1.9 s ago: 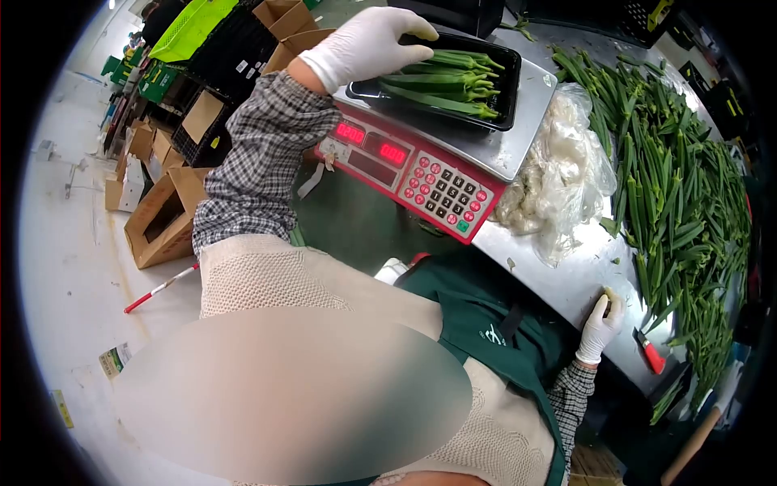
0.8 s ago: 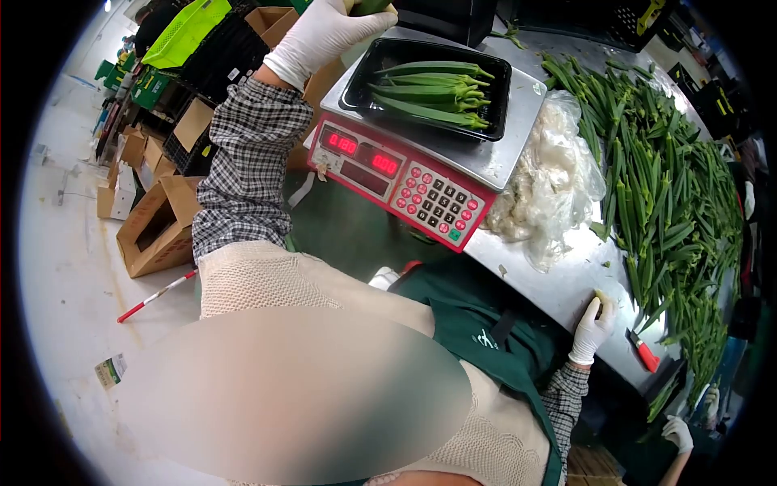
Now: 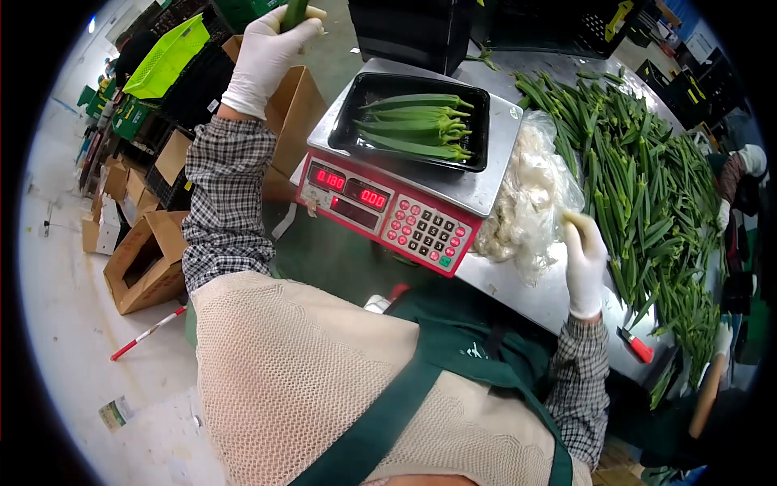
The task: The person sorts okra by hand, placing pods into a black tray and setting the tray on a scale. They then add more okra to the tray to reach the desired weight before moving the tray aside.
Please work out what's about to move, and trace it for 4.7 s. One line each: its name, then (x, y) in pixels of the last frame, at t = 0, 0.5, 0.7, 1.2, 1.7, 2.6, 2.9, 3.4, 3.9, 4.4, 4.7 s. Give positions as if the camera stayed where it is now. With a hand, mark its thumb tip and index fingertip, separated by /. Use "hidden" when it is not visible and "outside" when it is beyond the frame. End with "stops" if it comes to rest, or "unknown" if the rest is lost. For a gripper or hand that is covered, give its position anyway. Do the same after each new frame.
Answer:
black plastic tray of okra: (412, 122) (446, 139) (516, 186) (573, 251) (570, 274) (562, 286) stops
black plastic tray: hidden hidden hidden hidden (432, 16) (415, 117) stops
thick okra pod: (295, 13) outside outside outside (372, 20) (496, 311) (499, 312) (503, 317) (579, 303) (568, 284) (568, 284)
slender okra pod: hidden hidden hidden hidden hidden (570, 276) (580, 277) (579, 278) (630, 361) (587, 411) (596, 413)
left hand: (311, 25)/(316, 21) outside outside outside (390, 33)/(404, 11) (520, 311)/(543, 302) (521, 313)/(541, 304) (523, 319)/(539, 311) (579, 309)/(599, 292) (545, 282)/(558, 268) (552, 286)/(565, 277)
right hand: (569, 228)/(566, 216) (516, 171)/(516, 183) (569, 243)/(570, 259) (601, 311)/(596, 324) (592, 330)/(585, 341) (584, 298)/(587, 291) (604, 294)/(598, 291) (608, 291)/(606, 285) (641, 382)/(639, 374) (597, 426)/(596, 424) (604, 433)/(602, 429)

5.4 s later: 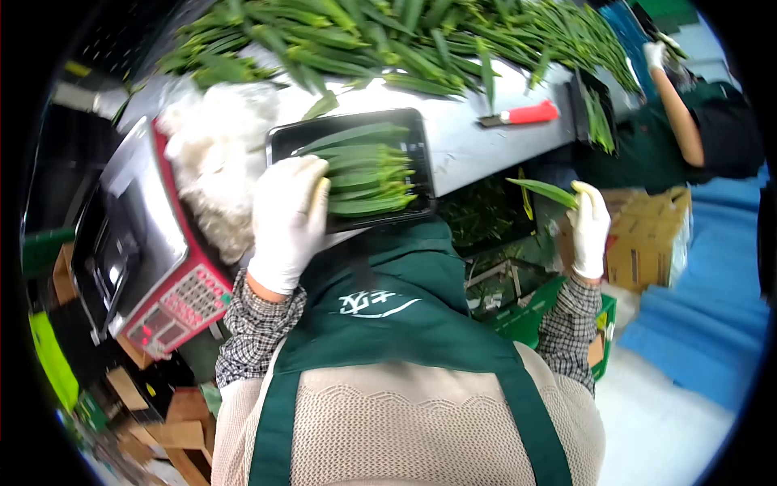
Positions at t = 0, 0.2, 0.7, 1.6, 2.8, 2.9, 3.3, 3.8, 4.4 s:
slender okra pod: (545, 191) (539, 192) (534, 192) hidden (457, 260) (487, 263) hidden hidden hidden
left hand: (321, 182)/(324, 163) (322, 157)/(324, 141) (327, 154)/(324, 149) (313, 163)/(311, 151) (419, 278)/(416, 271) (429, 283)/(427, 274) (292, 286)/(280, 271) (120, 305)/(103, 295) (120, 280)/(110, 267)
right hand: (584, 194)/(576, 186) (579, 190)/(570, 180) (574, 190)/(566, 180) (546, 199)/(547, 195) (499, 211)/(483, 209) (529, 220)/(516, 221) (532, 203)/(527, 197) (391, 159)/(386, 141) (362, 161)/(353, 150)

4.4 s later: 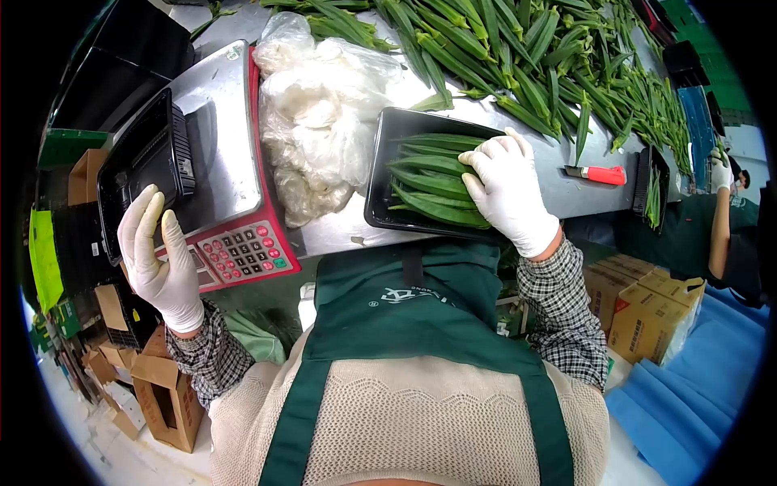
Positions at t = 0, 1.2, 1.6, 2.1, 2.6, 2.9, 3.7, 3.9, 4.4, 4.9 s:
black plastic tray of okra: (437, 171) (437, 171) (437, 171) (437, 171) (500, 156) (252, 137) (160, 191) (161, 186) (432, 104) (673, 205)
black plastic tray: (146, 166) (146, 166) (146, 166) (146, 166) (128, 167) (55, 275) (67, 336) (54, 318) (137, 169) (154, 162)
left hand: (167, 212)/(158, 193) (168, 235)/(159, 219) (150, 238)/(138, 223) (135, 215)/(118, 195) (133, 227)/(130, 214) (90, 317)/(82, 315) (86, 354)/(79, 353) (87, 350)/(79, 345) (147, 238)/(140, 222) (235, 220)/(224, 177)
right hand: (470, 174)/(468, 161) (460, 163)/(462, 157) (547, 159)/(538, 149) (525, 197)/(525, 201) (563, 212)/(549, 190) (336, 148)/(357, 144) (284, 185)/(289, 174) (238, 208)/(231, 183) (531, 176)/(517, 159) (674, 236)/(667, 234)

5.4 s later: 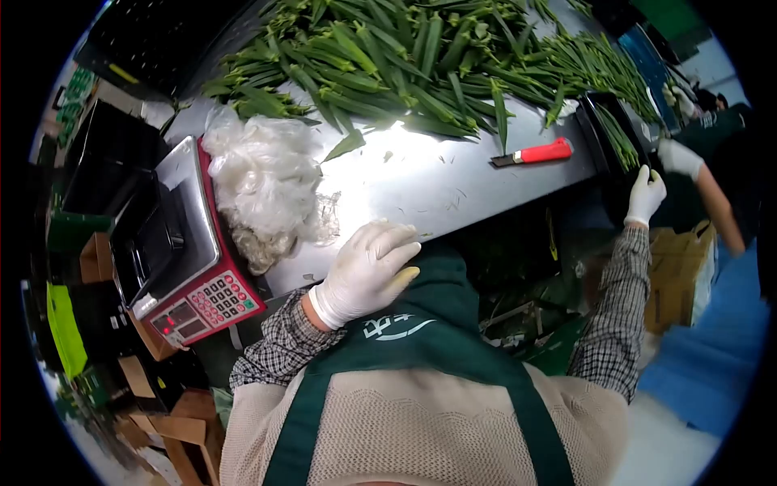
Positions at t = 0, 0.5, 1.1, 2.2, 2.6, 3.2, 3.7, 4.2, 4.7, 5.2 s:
bunch of okra pods: hidden hidden hidden hidden (251, 116) (251, 116) (247, 119) (350, 79) (369, 200) (332, 226)
left hand: (409, 270)/(414, 245) (388, 243)/(387, 226) (383, 243)/(383, 226) (378, 245)/(377, 231) (383, 248)/(377, 241) (311, 166)/(290, 141) (318, 176)/(294, 151) (317, 172)/(298, 147) (336, 222)/(357, 200) (338, 218)/(357, 212)
right hand: (645, 164)/(651, 170) (318, 117)/(317, 84) (342, 107)/(333, 77) (317, 116)/(313, 82) (232, 149)/(229, 135) (313, 115)/(297, 101) (268, 109)/(265, 104) (359, 81)/(347, 84) (374, 208)/(364, 200) (434, 161)/(431, 148)

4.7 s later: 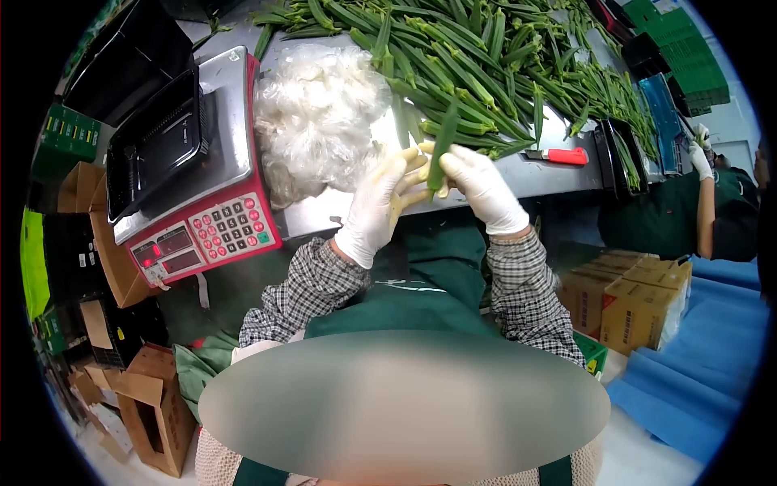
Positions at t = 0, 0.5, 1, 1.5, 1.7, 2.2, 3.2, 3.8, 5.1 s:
bunch of okra pods: (443, 146) (391, 165) (385, 170) (387, 170) (387, 162) (388, 169) (388, 163) (396, 161) (403, 164)
left hand: (400, 160)/(415, 149) (394, 160)/(413, 160) (399, 165)/(419, 167) (406, 169)/(421, 149) (400, 170)/(417, 159) (399, 171)/(419, 171) (399, 181)/(418, 158) (404, 172)/(418, 156) (413, 176)/(426, 159)
right hand: (442, 156)/(424, 150) (484, 135)/(485, 123) (497, 143)/(493, 139) (455, 178)/(441, 176) (451, 177)/(444, 176) (492, 122)/(495, 94) (405, 140)/(412, 121) (497, 151)/(499, 137) (489, 143)/(470, 139)

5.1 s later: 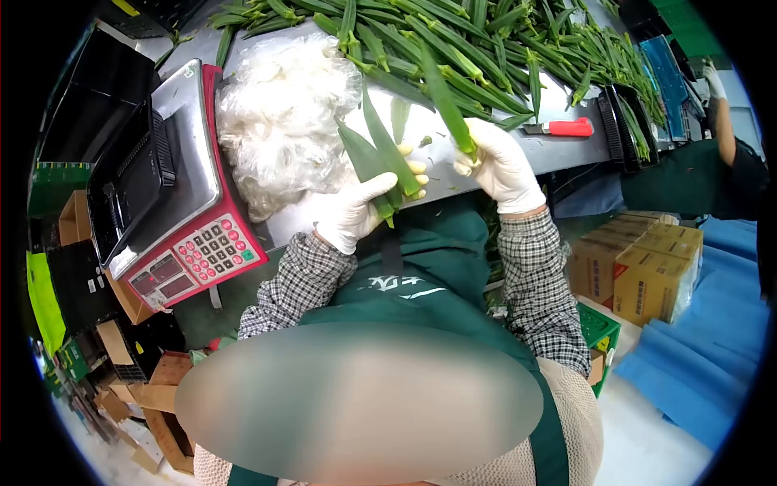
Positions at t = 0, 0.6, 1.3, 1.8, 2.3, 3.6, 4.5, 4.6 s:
bunch of okra pods: (379, 162) (367, 159) (364, 162) (367, 160) (366, 150) (346, 168) (85, 206) (85, 206)
left hand: (392, 175)/(408, 149) (381, 178)/(404, 153) (372, 171)/(399, 149) (373, 170)/(400, 149) (381, 174)/(396, 150) (368, 181)/(381, 137) (84, 223)/(113, 199) (55, 279)/(64, 239)
right hand: (477, 127)/(455, 123) (448, 108)/(451, 97) (439, 128)/(446, 107) (505, 128)/(501, 106) (406, 194)/(402, 186) (413, 202)/(404, 173) (397, 197)/(383, 190) (398, 194)/(384, 187)

